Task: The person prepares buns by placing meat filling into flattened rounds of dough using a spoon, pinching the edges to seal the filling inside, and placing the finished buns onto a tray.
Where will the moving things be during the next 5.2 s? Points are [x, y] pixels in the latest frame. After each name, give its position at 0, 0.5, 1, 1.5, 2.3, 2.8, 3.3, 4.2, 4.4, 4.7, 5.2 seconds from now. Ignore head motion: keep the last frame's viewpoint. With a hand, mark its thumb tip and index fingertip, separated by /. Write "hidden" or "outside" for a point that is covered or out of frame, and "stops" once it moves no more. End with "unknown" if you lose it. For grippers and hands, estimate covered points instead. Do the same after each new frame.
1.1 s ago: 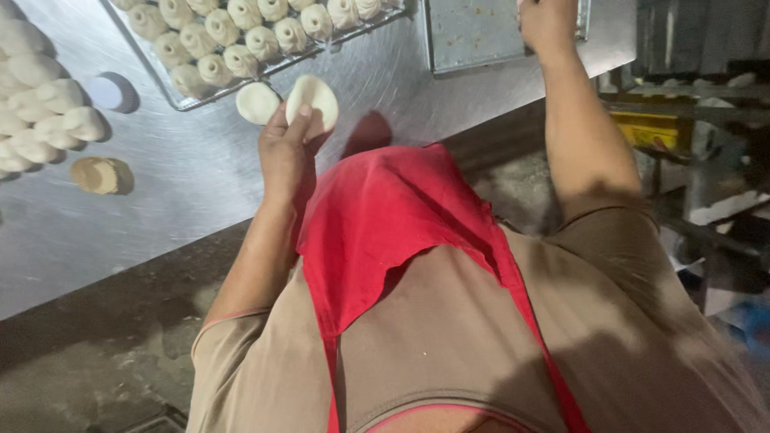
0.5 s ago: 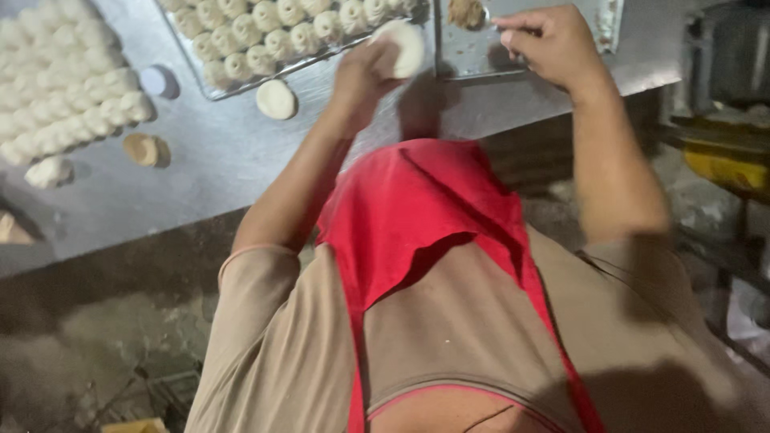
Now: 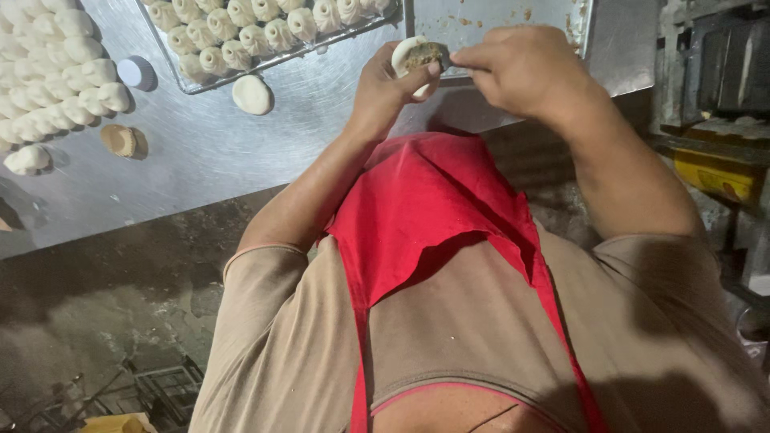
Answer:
round dough wrapper: [413, 65] [410, 68] [426, 75] [422, 86] [390, 80] [375, 77] [374, 71] [392, 57] [394, 57] [383, 54] [353, 39]
metal spoon: [443, 57] [549, 48] [596, 60] stops
scoop of meat filling: [421, 57] [420, 64] [429, 77] [422, 83] [388, 80] [370, 86] [370, 78] [387, 61] [384, 58] [380, 54] hidden
left hand: [431, 67]/[422, 51] [415, 67]/[414, 46] [422, 86]/[427, 45] [409, 86]/[424, 43] [392, 89]/[355, 16] [380, 85]/[331, 15] [371, 81]/[330, 26] [386, 62]/[365, 35] [383, 66]/[369, 51] [375, 51]/[349, 40] [319, 50]/[295, 30]
right hand: [472, 68]/[459, 58] [560, 64]/[557, 52] [482, 90]/[479, 44] [449, 100]/[455, 69] [435, 83]/[428, 67] [408, 82]/[396, 66] [413, 75]/[404, 60] [429, 62]/[411, 58] [423, 63]/[414, 42] [422, 54]/[402, 46] [392, 22]/[376, 23]

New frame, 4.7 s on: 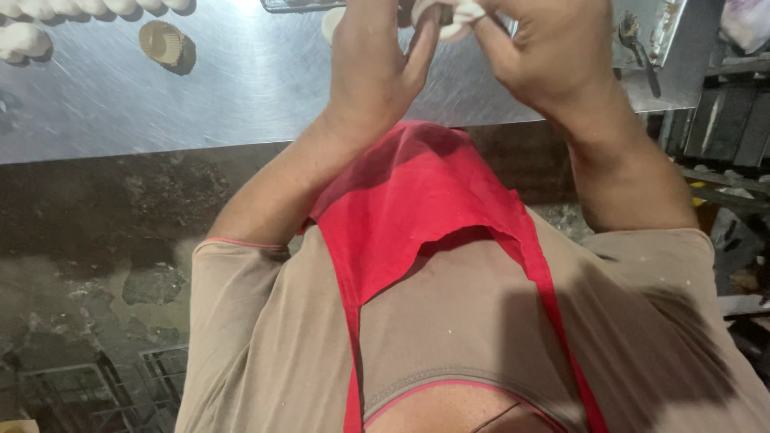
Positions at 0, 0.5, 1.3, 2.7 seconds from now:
round dough wrapper: [446, 16] outside [372, 36] [379, 41]
left hand: [434, 12]/outside outside [358, 25]/[358, 12] [357, 22]/[370, 8]
right hand: [486, 24]/[469, 10] outside [384, 28]/outside [417, 42]/[406, 8]

